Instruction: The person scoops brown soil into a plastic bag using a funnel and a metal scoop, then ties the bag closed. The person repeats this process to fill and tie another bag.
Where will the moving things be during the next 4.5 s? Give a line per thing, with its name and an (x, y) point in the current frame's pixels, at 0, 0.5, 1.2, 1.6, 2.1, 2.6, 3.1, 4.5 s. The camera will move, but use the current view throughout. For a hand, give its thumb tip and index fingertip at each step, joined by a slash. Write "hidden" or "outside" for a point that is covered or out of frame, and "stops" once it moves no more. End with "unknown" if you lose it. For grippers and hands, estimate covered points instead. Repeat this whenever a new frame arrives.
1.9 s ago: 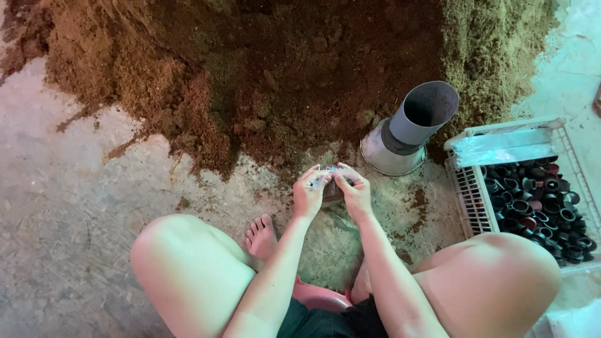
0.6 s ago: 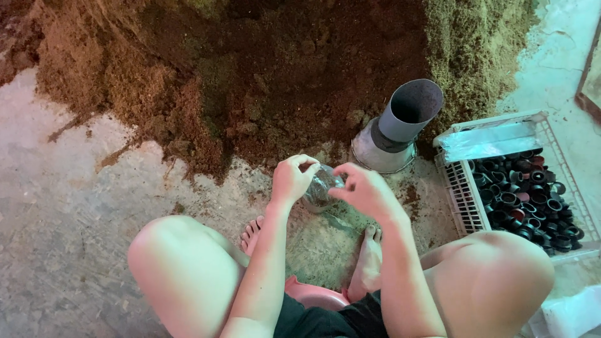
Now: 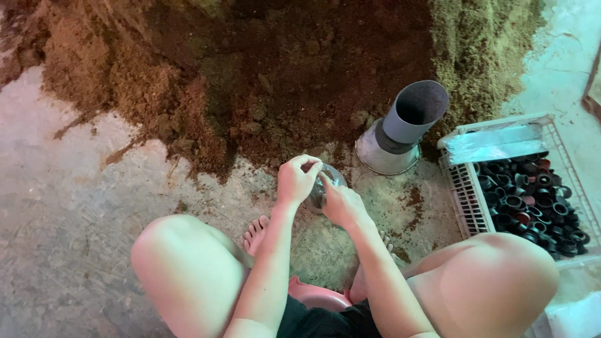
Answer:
clear plastic bag of soil: (325, 185) (322, 181) (327, 181) (328, 183) (328, 180) (333, 179) (339, 184) (329, 182)
left hand: (319, 163)/(321, 163) (300, 162)/(301, 161) (298, 169)/(302, 171) (297, 173)/(300, 175) (299, 172)/(302, 174) (342, 201)/(337, 182) (331, 183)/(330, 181) (334, 182)/(331, 181)
right hand: (329, 202)/(321, 176) (343, 192)/(355, 189) (342, 181)/(353, 169) (363, 173)/(358, 167) (357, 178)/(353, 164) (359, 177)/(354, 165) (340, 197)/(339, 179) (333, 182)/(337, 164)

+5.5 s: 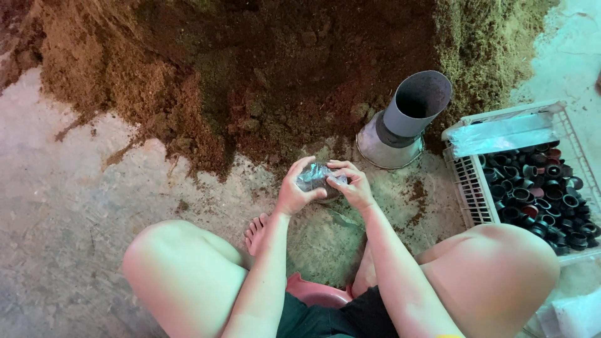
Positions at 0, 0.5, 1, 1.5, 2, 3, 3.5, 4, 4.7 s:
left hand: (329, 192)/(317, 163) (326, 180)/(325, 173) (328, 172)/(326, 169) (325, 179)/(324, 177) (326, 173)/(324, 171) (324, 196)/(324, 170) (319, 176)/(319, 166) (303, 166)/(303, 171) (296, 169)/(296, 170)
right hand: (325, 179)/(330, 176) (325, 180)/(324, 174) (325, 168)/(325, 170) (325, 175)/(326, 176) (324, 170)/(326, 171) (330, 185)/(334, 164) (329, 188)/(334, 176) (350, 179)/(353, 180) (349, 182)/(353, 182)

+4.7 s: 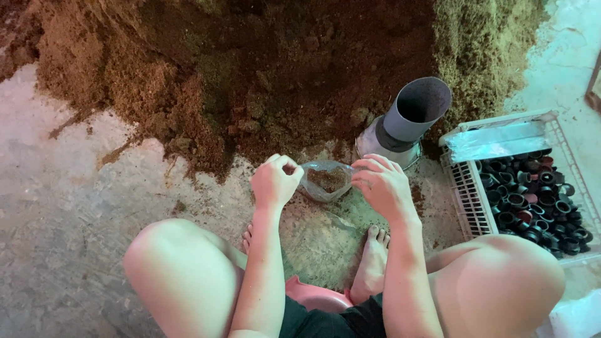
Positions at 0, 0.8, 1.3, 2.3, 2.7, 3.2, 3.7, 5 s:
left hand: (300, 169)/(299, 171) (326, 178)/(325, 178) (333, 202)/(325, 159) (327, 175)/(325, 173) (327, 176)/(325, 173) (332, 186)/(327, 169) (324, 180)/(326, 177) (333, 187)/(327, 183)
right hand: (351, 184)/(355, 184) (333, 192)/(331, 165) (331, 173)/(336, 175) (334, 172)/(334, 172) (323, 187)/(326, 163) (326, 178)/(328, 177) (323, 175)/(324, 178) (338, 192)/(351, 185)

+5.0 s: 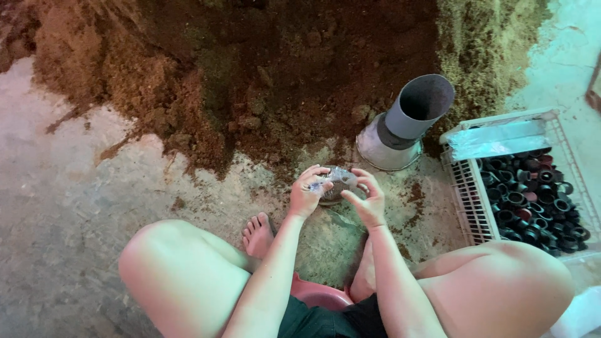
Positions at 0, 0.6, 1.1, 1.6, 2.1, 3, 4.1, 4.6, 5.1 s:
right hand: (340, 189)/(353, 182) (342, 183)/(348, 182) (346, 179)/(348, 181) (351, 177)/(349, 182) (351, 178)/(352, 181) (340, 179)/(342, 184) (332, 183)/(335, 181) (332, 181)/(333, 179) (347, 172)/(342, 160)

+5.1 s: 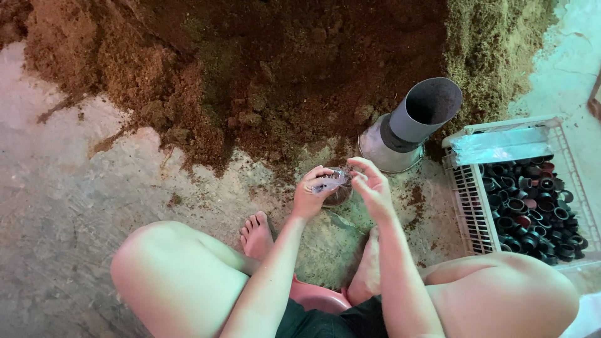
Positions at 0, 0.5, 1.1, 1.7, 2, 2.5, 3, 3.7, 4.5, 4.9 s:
left hand: (338, 186)/(335, 181) (336, 178)/(335, 177) (343, 182)/(339, 181) (339, 196)/(345, 177) (342, 178)/(342, 178) (331, 203)/(314, 189) (330, 187)/(329, 183) (327, 185)/(331, 182) (326, 179)/(326, 180) (330, 178)/(325, 184)
right hand: (351, 175)/(346, 163) (341, 181)/(333, 176) (337, 183)/(332, 182) (332, 183)/(333, 184) (333, 183)/(333, 184) (337, 179)/(333, 177) (339, 179)/(335, 175) (337, 181)/(334, 178) (330, 185)/(329, 183) (325, 191)/(324, 175)

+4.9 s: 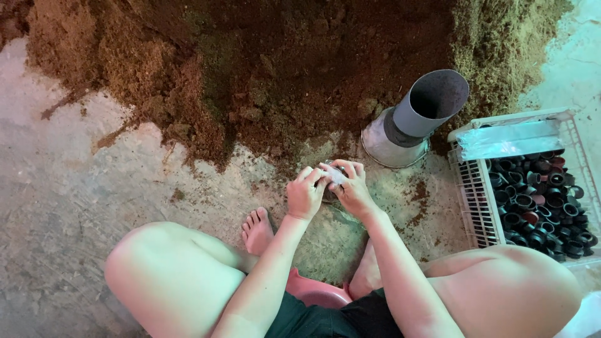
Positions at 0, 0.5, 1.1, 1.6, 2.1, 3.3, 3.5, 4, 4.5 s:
clear plastic bag of soil: (332, 181) (330, 180) (335, 178) (336, 180) (336, 176) (336, 174) (335, 175) (340, 177) (343, 178)
left hand: (330, 174)/(326, 180) (322, 179)/(323, 156) (336, 178)/(343, 173) (337, 180)/(338, 183) (334, 173)/(338, 175) (337, 175)/(343, 170) (345, 181)/(343, 168) (341, 175)/(342, 177) (342, 177)/(338, 180)
right hand: (326, 187)/(325, 171) (328, 178)/(327, 172) (329, 181)/(321, 161) (329, 183)/(327, 167) (337, 180)/(343, 175) (331, 176)/(331, 171) (331, 172)/(331, 172) (333, 172)/(334, 160) (344, 157)/(345, 160)

